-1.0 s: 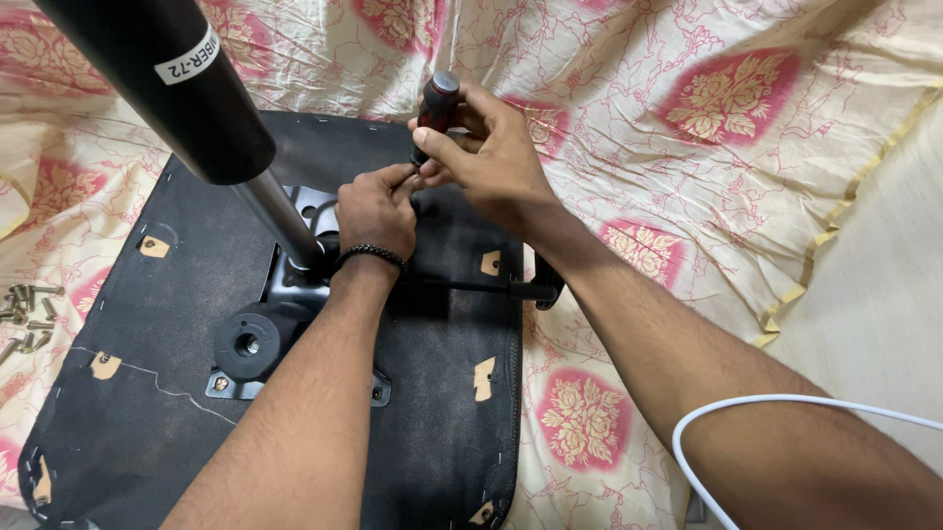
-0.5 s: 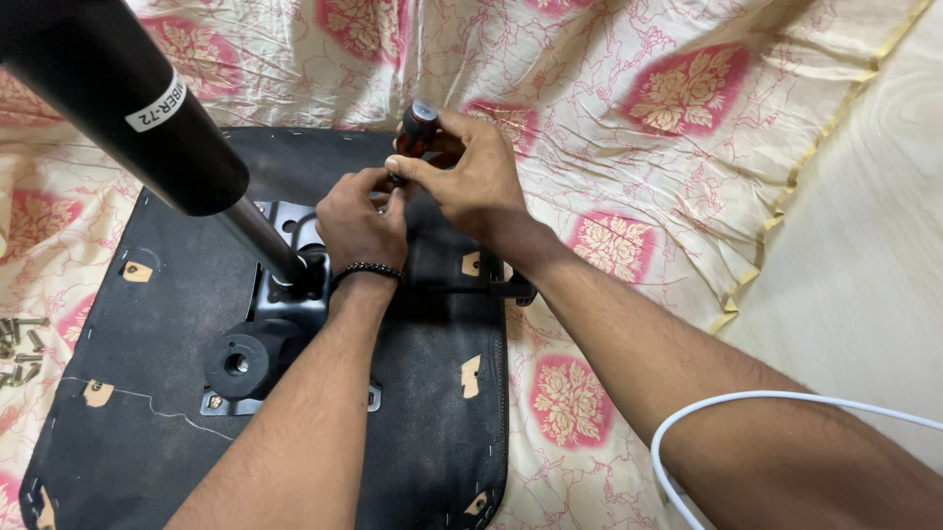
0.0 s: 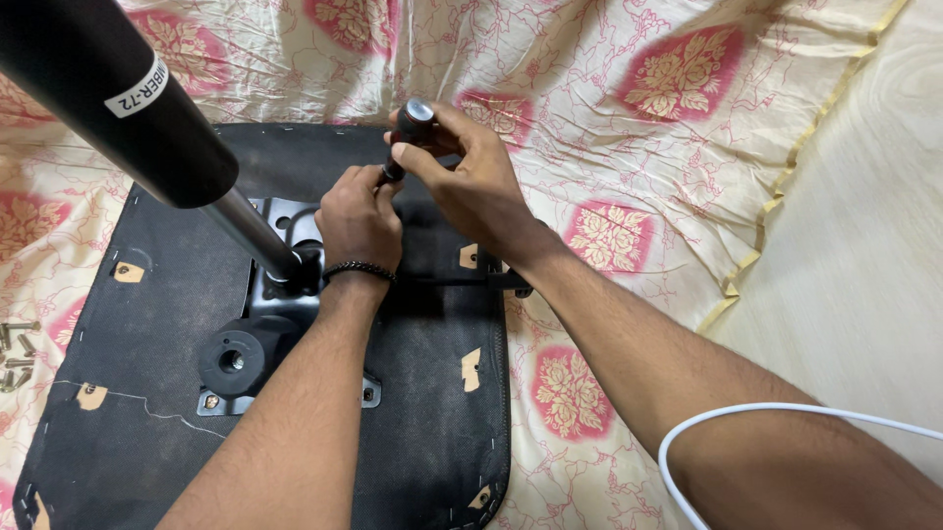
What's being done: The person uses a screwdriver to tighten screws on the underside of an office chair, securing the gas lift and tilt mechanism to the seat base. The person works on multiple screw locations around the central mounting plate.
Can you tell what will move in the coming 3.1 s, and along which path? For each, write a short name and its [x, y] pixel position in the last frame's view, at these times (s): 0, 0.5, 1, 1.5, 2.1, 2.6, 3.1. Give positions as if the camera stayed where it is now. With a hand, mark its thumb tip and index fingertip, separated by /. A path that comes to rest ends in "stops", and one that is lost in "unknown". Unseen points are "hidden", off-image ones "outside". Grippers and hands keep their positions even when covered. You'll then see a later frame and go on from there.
black and red screwdriver: [404, 143] [402, 146] [397, 138] [389, 128] [380, 134] [380, 135] [370, 134]
left hand: [390, 180]/[394, 177] [389, 184]/[384, 168] [386, 189]/[392, 161] [385, 179]/[385, 152] [381, 181]/[386, 160] [391, 172]/[372, 159] [385, 175]/[378, 153]
right hand: [399, 149]/[393, 119] [378, 160]/[408, 141] [378, 157]/[393, 112] [376, 143]/[373, 107] [369, 164]/[366, 133] [357, 153]/[403, 138] [351, 154]/[359, 118]

